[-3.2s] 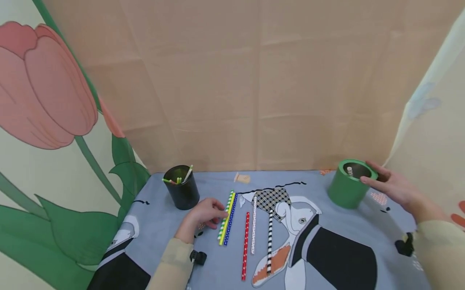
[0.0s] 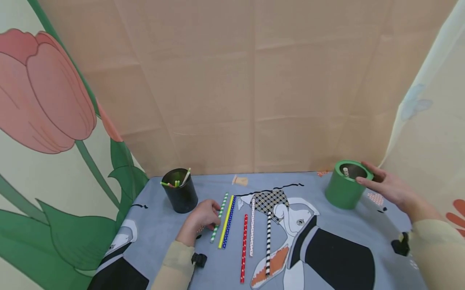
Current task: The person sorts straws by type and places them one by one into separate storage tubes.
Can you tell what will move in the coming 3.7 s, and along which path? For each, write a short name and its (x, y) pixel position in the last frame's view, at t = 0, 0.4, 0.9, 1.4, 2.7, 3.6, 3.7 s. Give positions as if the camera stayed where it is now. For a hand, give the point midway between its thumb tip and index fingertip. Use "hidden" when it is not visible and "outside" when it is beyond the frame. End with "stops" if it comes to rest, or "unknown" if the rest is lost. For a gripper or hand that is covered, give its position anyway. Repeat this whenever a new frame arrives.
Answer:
green and white striped straw: (219, 218) (216, 216) (214, 196) (224, 184) (289, 167) (303, 159) (301, 158)
left hand: (228, 218) (226, 215) (230, 199) (240, 187) (304, 168) (316, 157) (315, 157)

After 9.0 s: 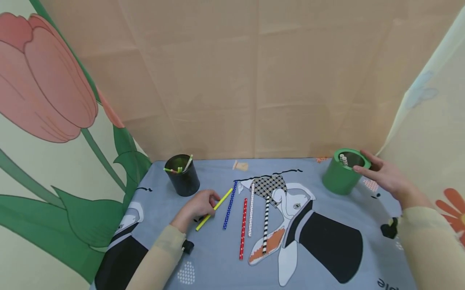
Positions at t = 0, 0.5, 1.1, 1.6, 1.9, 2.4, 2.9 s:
plain yellow straw: (214, 209) (212, 201) (247, 175) (290, 163) (305, 158) (323, 153) (327, 138)
left hand: (225, 209) (223, 202) (256, 175) (300, 162) (316, 159) (332, 155) (337, 141)

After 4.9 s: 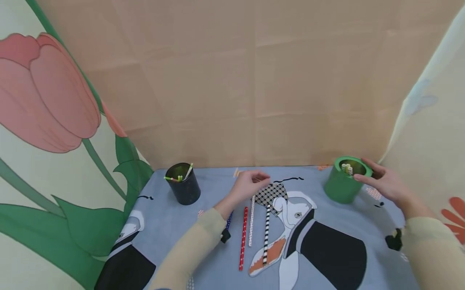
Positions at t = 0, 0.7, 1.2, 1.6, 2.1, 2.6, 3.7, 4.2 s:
blue polka-dot straw: (230, 219) (230, 215) (226, 216) (225, 216) (234, 196) (246, 186) (251, 181) (258, 177)
left hand: (279, 180) (244, 207) (237, 218) (235, 218) (242, 200) (253, 190) (259, 183) (266, 179)

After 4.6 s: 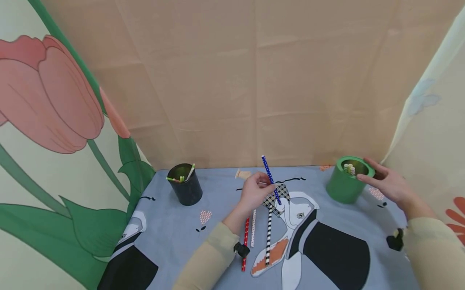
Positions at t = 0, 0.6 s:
blue polka-dot straw: (272, 180) (298, 175)
left hand: (282, 183) (308, 177)

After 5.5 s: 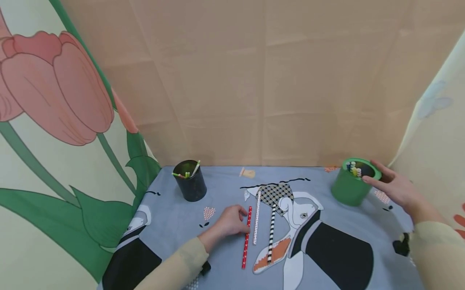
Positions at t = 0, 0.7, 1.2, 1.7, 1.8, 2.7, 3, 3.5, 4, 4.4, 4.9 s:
red patterned straw: (247, 238) (242, 236) (237, 232) (236, 226) (236, 224) (255, 197) (273, 194) (308, 177) (337, 152) (346, 154) (352, 167)
left hand: (257, 224) (256, 225) (253, 221) (251, 216) (252, 213) (262, 185) (280, 184) (314, 169) (341, 148) (354, 149) (357, 153)

